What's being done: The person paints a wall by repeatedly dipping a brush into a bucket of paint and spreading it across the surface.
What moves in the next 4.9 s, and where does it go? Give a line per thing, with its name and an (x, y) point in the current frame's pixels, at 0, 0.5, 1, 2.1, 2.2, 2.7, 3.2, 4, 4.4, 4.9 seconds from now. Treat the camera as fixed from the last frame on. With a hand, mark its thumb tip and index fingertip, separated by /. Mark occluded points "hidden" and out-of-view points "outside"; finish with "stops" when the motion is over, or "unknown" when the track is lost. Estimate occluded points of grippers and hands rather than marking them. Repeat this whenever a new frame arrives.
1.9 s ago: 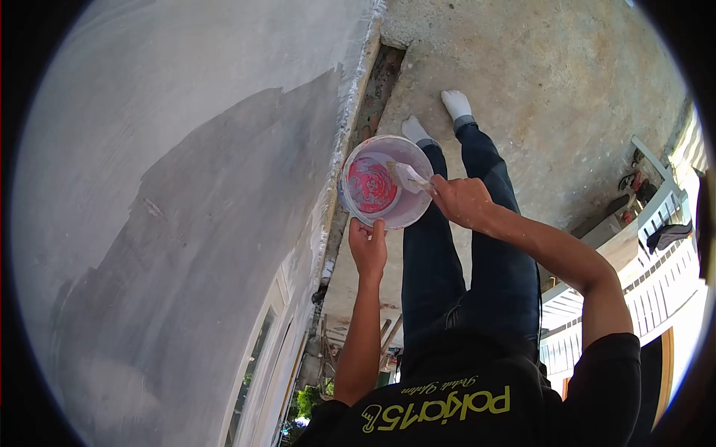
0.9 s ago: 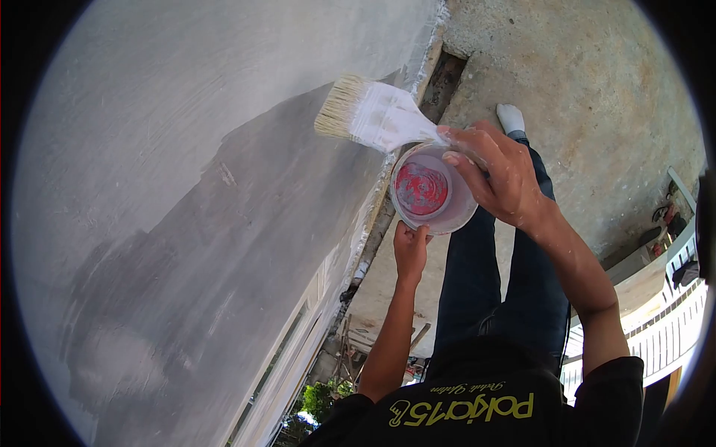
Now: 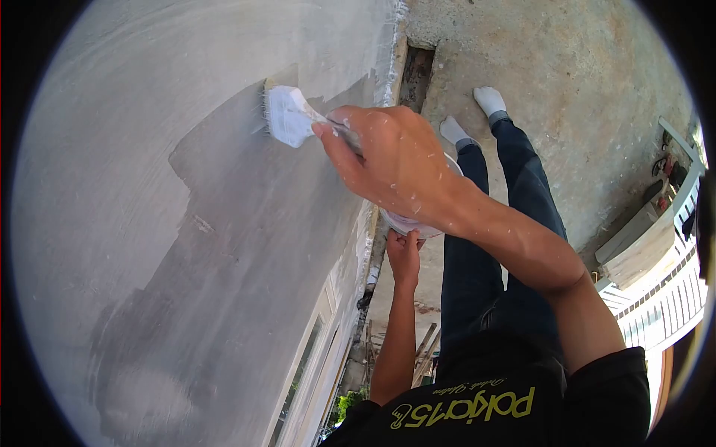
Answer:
blue and red plastic paint bucket: (418, 215) (438, 183) (434, 190) (434, 190) (436, 189) (429, 203) (438, 190) (444, 189) (449, 194) (456, 182)
wide white paintbrush: (295, 116) (238, 184) (238, 165) (193, 236) (152, 331) (307, 120) (112, 259) (173, 130) (273, 82) (305, 92)
left hand: (415, 229)/(409, 221) (418, 234)/(407, 223) (415, 230)/(410, 224) (425, 229)/(419, 221) (426, 228)/(421, 220) (422, 228)/(416, 222) (427, 223)/(422, 223) (433, 227)/(425, 217) (441, 226)/(437, 222) (445, 225)/(437, 219)
right hand: (331, 134)/(351, 146) (298, 191)/(322, 174) (279, 197)/(308, 192) (266, 309)/(260, 285) (260, 392)/(240, 369) (348, 132)/(367, 126) (236, 294)/(240, 255) (250, 204)/(280, 178) (325, 94)/(353, 88) (344, 117)/(369, 116)

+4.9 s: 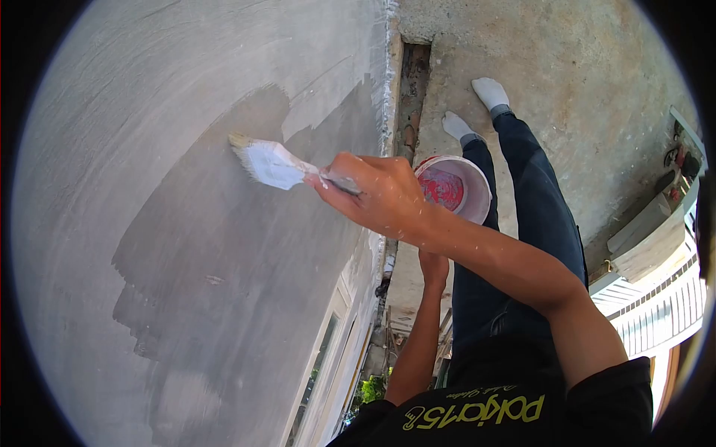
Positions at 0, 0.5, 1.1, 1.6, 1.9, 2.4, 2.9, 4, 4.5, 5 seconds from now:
blue and red plastic paint bucket: (453, 192) (454, 175) (471, 154) (467, 158) (470, 152) (467, 156) (467, 154) (469, 152) (470, 150) (458, 158)
wide white paintbrush: (275, 164) (352, 93) (338, 126) (333, 144) (351, 120) (346, 117) (367, 84) (314, 120) (327, 86) (365, 65)
left hand: (442, 237)/(435, 230) (460, 204)/(456, 208) (476, 198)/(465, 199) (472, 195)/(462, 195) (472, 197)/(460, 191) (473, 202)/(459, 195) (471, 194)/(459, 191) (475, 200)/(460, 187) (472, 191)/(461, 193) (470, 190)/(460, 193)
right hand: (315, 183)/(339, 178) (375, 101)/(389, 100) (363, 135)/(375, 132) (359, 161)/(373, 156) (373, 124)/(383, 120) (367, 131)/(381, 128) (381, 93)/(394, 92) (345, 130)/(361, 123) (346, 100)/(362, 94) (381, 69)/(396, 68)

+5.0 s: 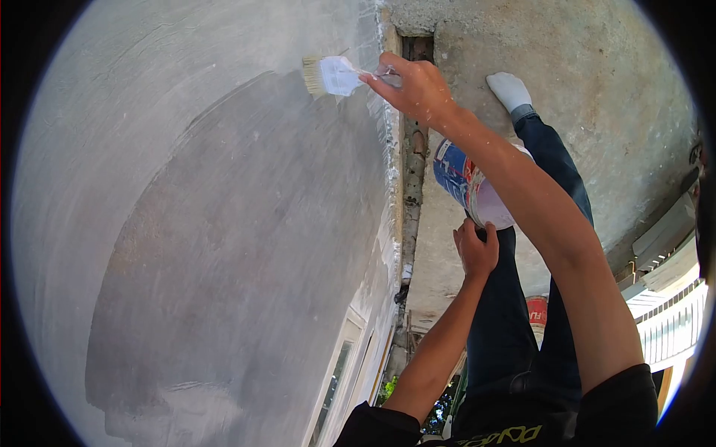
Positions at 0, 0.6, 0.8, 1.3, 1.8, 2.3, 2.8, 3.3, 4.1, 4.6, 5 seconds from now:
blue and red plastic paint bucket: (475, 181) (474, 181) (472, 179) (471, 178) (489, 169) (477, 175) (470, 179) (471, 180) (481, 185) stops
wide white paintbrush: (339, 76) (327, 88) (338, 68) (336, 77) (323, 138) (344, 95) (359, 68) (330, 89) (470, 143) (487, 168) (485, 168)
right hand: (362, 79)/(384, 74) (359, 91)/(382, 78) (362, 76)/(386, 66) (363, 85)/(388, 75) (360, 149)/(379, 135) (365, 104)/(388, 100) (375, 76)/(400, 70) (357, 95)/(379, 83) (521, 145)/(534, 140) (502, 179)/(501, 167) (502, 179)/(500, 166)

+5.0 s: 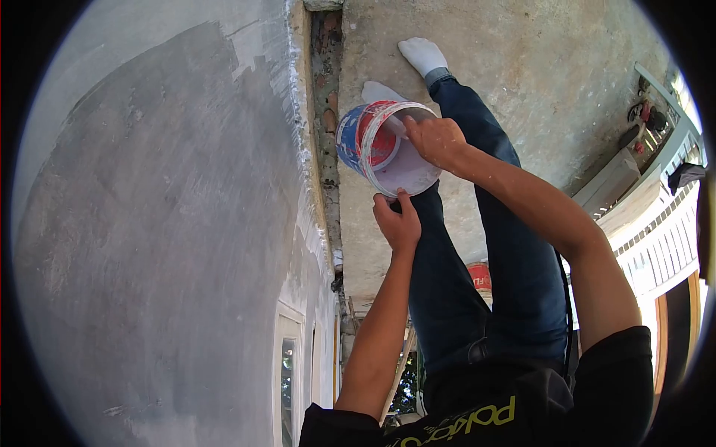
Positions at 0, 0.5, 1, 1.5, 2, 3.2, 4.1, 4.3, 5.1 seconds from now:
blue and red plastic paint bucket: (389, 148) (392, 148) (390, 146) (383, 145) (381, 149) (380, 153) (380, 151) (381, 158) (370, 178)
wide white paintbrush: (397, 127) (412, 152) (417, 146) (420, 144) (256, 76) (280, 20) (252, 16) (208, 33) (112, 64)
left hand: (402, 189)/(395, 196) (402, 191)/(395, 198) (399, 190)/(392, 198) (392, 186)/(386, 195) (389, 192)/(383, 198) (390, 195)/(382, 197) (389, 194)/(382, 198) (393, 191)/(386, 197) (366, 226)/(361, 232)
right hand: (418, 137)/(413, 123) (435, 161)/(439, 150) (441, 154)/(447, 145) (460, 144)/(470, 134) (287, 69)/(299, 64) (302, 22)/(310, 23) (283, 16)/(287, 14) (255, 30)/(261, 28) (160, 33)/(187, 17)

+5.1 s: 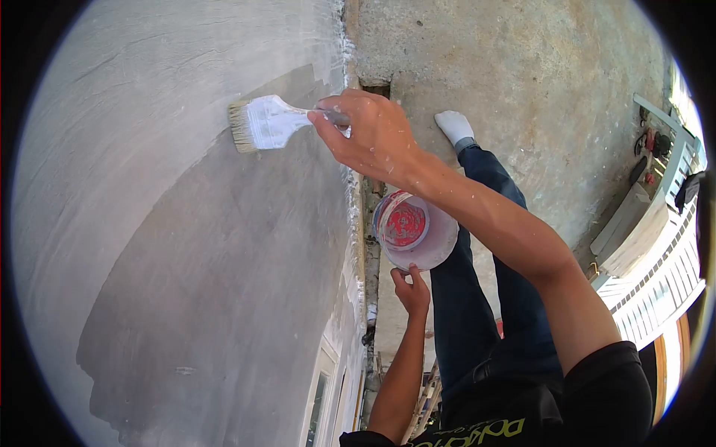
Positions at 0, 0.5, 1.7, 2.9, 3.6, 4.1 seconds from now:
blue and red plastic paint bucket: (415, 229) (386, 299) (404, 368) (429, 354) (427, 348) (433, 348)
wide white paintbrush: (272, 122) (303, 91) (92, 367) (93, 416) hidden (63, 235)
left hand: (411, 264)/(406, 270) (384, 334)/(381, 335) (406, 398)/(413, 394) (439, 374)/(447, 378) (443, 373)/(450, 377) (445, 373)/(452, 374)
right hand: (316, 119)/(323, 108) (328, 89)/(341, 93) (155, 421)/(153, 368) outside/(140, 420) unknown

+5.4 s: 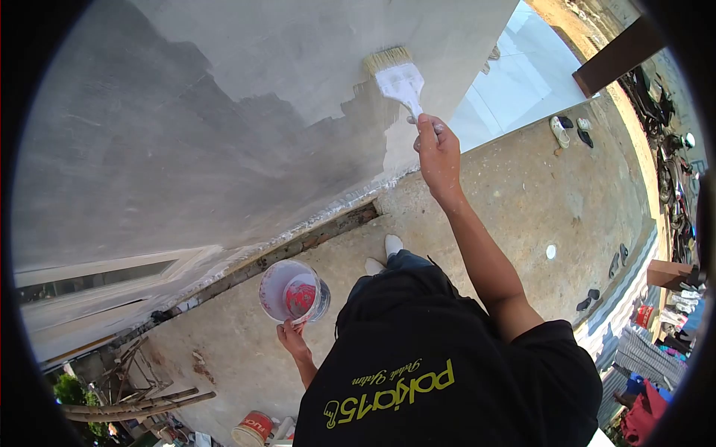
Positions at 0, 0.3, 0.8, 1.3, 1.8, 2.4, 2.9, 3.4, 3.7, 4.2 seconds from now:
blue and red plastic paint bucket: (293, 293) (295, 291) (301, 290) (306, 288) (321, 267) (348, 258) (359, 249) (365, 243) (360, 243) (358, 244)
wide white paintbrush: (399, 83) (400, 121) (389, 43) (383, 92) (348, 233) (363, 259) (374, 245) (381, 241) (376, 241) (373, 242)
left hand: (286, 318)/(290, 325) (291, 317)/(291, 324) (294, 313)/(294, 319) (299, 312)/(298, 312) (310, 295)/(308, 301) (334, 290)/(326, 295) unknown
right hand: (420, 119)/(407, 127) (411, 141)/(404, 150) (426, 78)/(410, 91) (403, 111)/(394, 122) (384, 242)/(394, 237) (374, 251)/(384, 241) (384, 241)/(394, 232) (390, 237)/(399, 229) (387, 237)/(396, 230) (381, 238)/(391, 230)

